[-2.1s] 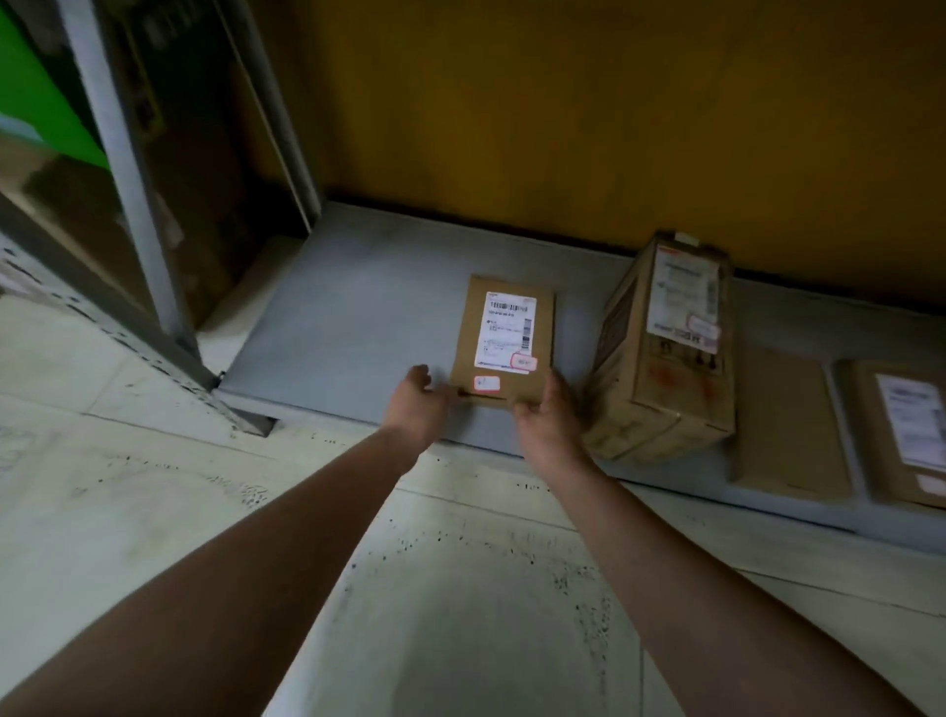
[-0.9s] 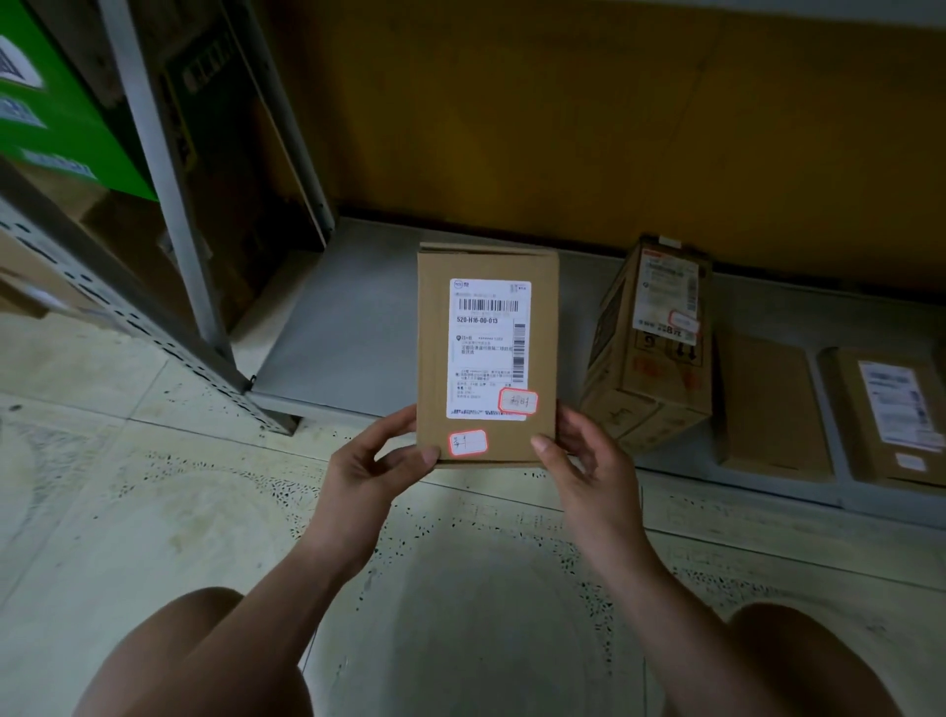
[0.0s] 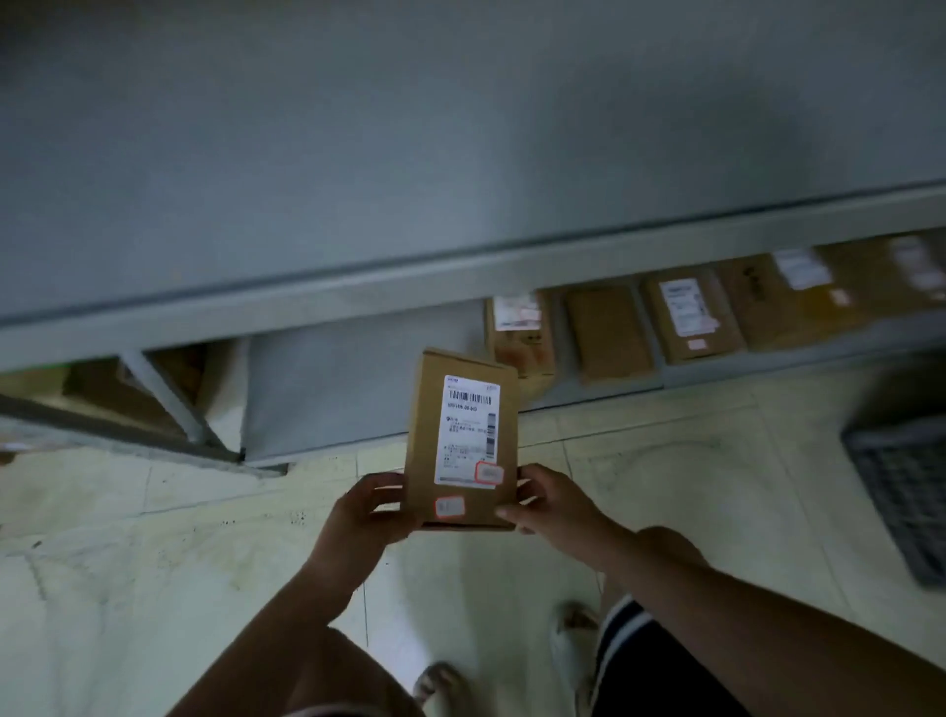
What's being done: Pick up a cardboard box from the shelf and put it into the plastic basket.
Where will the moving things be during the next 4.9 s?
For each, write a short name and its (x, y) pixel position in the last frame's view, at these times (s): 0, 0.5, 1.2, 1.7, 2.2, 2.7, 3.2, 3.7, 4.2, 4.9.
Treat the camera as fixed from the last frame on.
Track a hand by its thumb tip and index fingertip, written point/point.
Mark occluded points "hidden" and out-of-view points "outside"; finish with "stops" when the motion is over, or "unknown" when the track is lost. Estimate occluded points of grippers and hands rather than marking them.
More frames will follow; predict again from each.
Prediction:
flat brown box with shipping label and two red-edged stickers: (463, 441) (793, 524) outside outside outside stops
left hand: (419, 535)/(413, 492) (754, 587)/(727, 535) outside outside outside outside outside (717, 519)/(728, 503) (517, 442)/(507, 430) (535, 394)/(540, 387)
right hand: (496, 514)/(501, 485) (798, 653)/(794, 623) outside outside outside outside outside (896, 530)/(886, 535) (605, 425)/(600, 426) (566, 397)/(555, 386)

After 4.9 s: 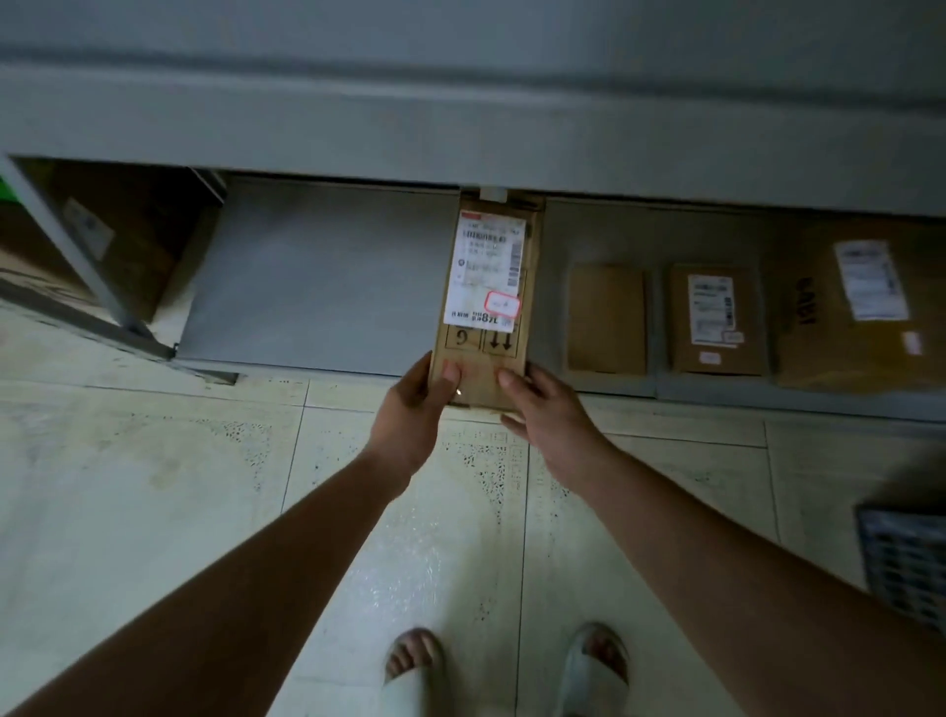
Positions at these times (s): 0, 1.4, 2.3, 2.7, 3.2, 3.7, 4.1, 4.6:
tall narrow taped cardboard box: (485, 300) (617, 527) hidden hidden hidden hidden hidden outside
left hand: (455, 358)/(472, 353) outside/(561, 671) unknown
right hand: (503, 373)/(499, 358) outside/(671, 681) unknown

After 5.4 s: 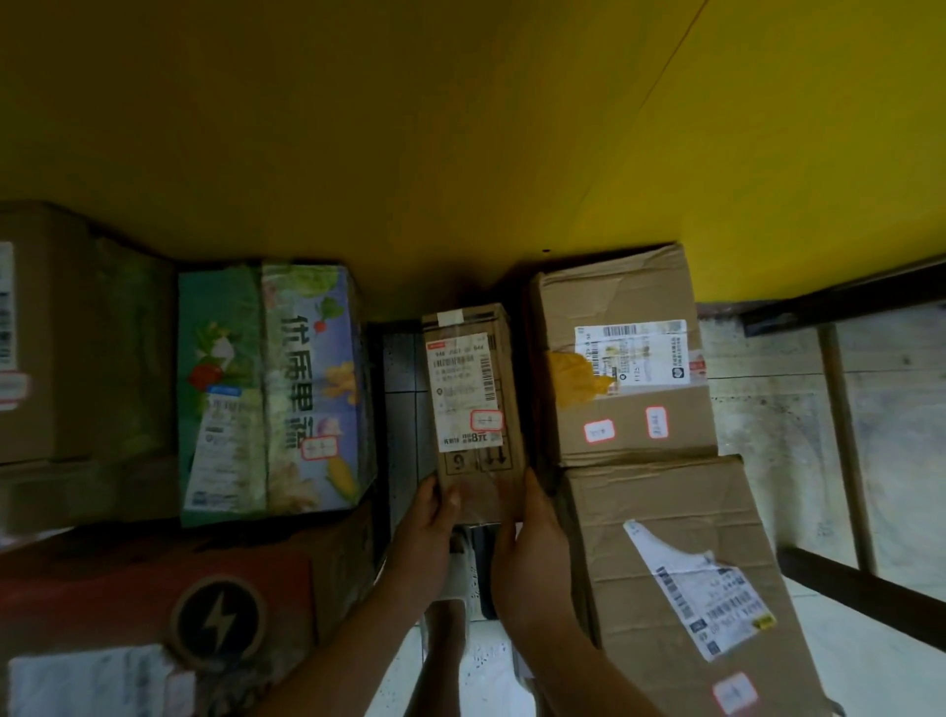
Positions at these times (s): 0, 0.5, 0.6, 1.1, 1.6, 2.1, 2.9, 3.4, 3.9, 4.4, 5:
tall narrow taped cardboard box: (473, 414) (477, 402) (478, 400) (475, 402) (502, 397) (499, 399) (497, 399) (499, 397) (505, 389) (504, 386) (525, 391)
left hand: (457, 488)/(461, 468) (448, 480)/(461, 455) (447, 474)/(458, 451) (465, 482)/(463, 459) (479, 483)/(475, 448) (476, 488)/(473, 456) (471, 484)/(477, 456) (471, 479)/(478, 455) (473, 470)/(479, 445) (471, 469)/(474, 443) (501, 468)/(492, 435)
right hand: (506, 514)/(520, 464) (500, 516)/(518, 460) (502, 510)/(517, 456) (512, 492)/(523, 451) (515, 493)/(544, 461) (507, 505)/(550, 459) (502, 503)/(551, 457) (502, 507)/(546, 461) (513, 501)/(555, 453) (521, 502)/(552, 455) (508, 518)/(559, 457)

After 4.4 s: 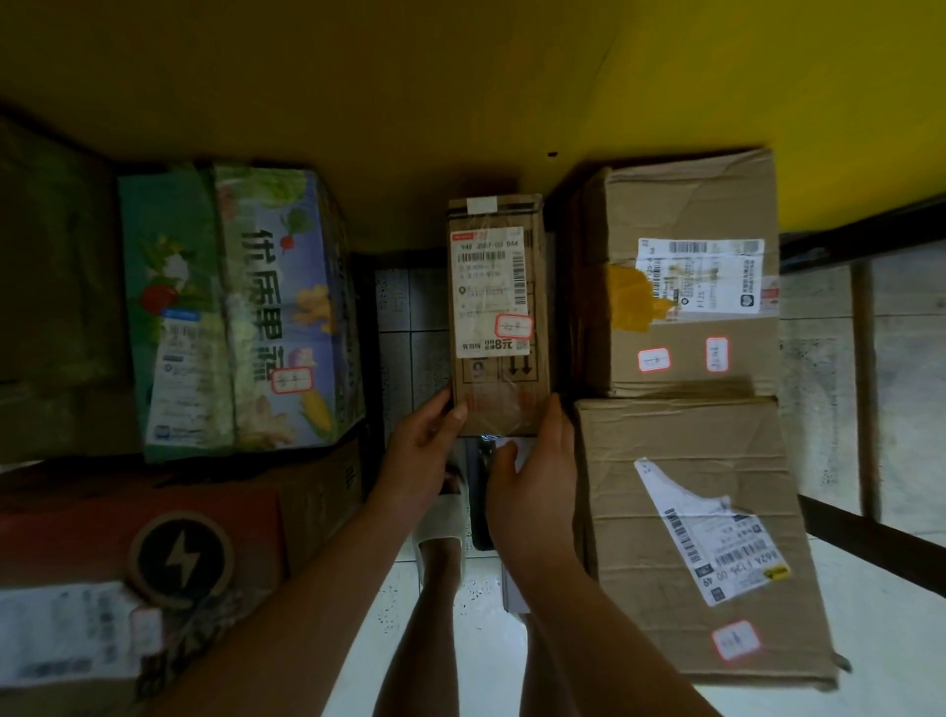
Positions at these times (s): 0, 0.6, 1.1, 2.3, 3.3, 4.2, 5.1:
tall narrow taped cardboard box: (498, 315) (516, 320) stops
left hand: (461, 407)/(465, 379) (493, 406)/(485, 370) (496, 396)/(480, 363) unknown
right hand: (514, 442)/(550, 392) (499, 458)/(557, 393) (542, 473)/(536, 415) unknown

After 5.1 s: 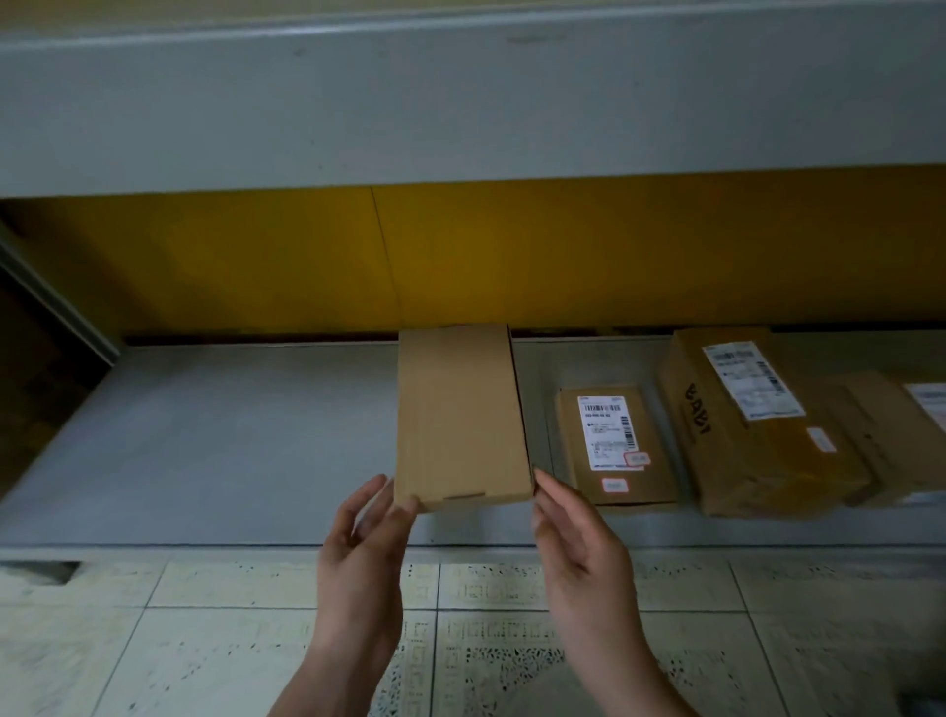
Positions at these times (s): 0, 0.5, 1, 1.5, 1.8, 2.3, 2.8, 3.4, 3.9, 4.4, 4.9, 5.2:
flat brown box with plain back and one red-edged sticker: (461, 415) (508, 410) (432, 443) (468, 443) (480, 439) (541, 429) outside hidden hidden hidden hidden hidden
left hand: (412, 507)/(392, 482) (476, 532)/(449, 470) (473, 507)/(479, 482) (421, 504)/(444, 479) (424, 501)/(446, 478) (468, 502)/(487, 483) outside unknown
right hand: (529, 521)/(534, 470) (550, 501)/(559, 464) (453, 573)/(463, 480) (549, 497)/(536, 471) (546, 497)/(526, 476) (596, 495)/(596, 450) outside unknown

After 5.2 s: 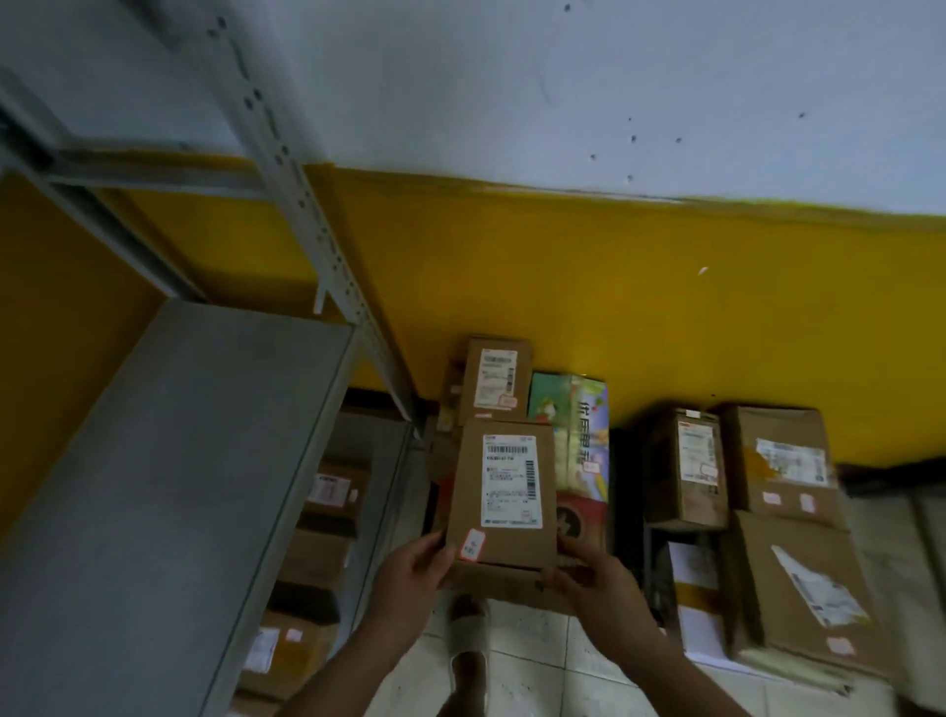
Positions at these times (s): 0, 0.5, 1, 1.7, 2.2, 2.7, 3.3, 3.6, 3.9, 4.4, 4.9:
flat brown box with plain back and one red-edged sticker: (504, 494) (491, 399) (493, 384) (490, 379) (490, 379) (490, 379) hidden hidden hidden hidden hidden
left hand: (457, 542)/(464, 533) (452, 426)/(452, 414) (454, 411)/(454, 399) (427, 485)/(432, 475) (449, 659)/(454, 641) outside outside outside outside outside outside
right hand: (554, 573)/(540, 543) (517, 438)/(517, 423) (516, 426)/(521, 405) (547, 482)/(539, 471) (519, 581)/(514, 590) outside outside outside outside outside outside

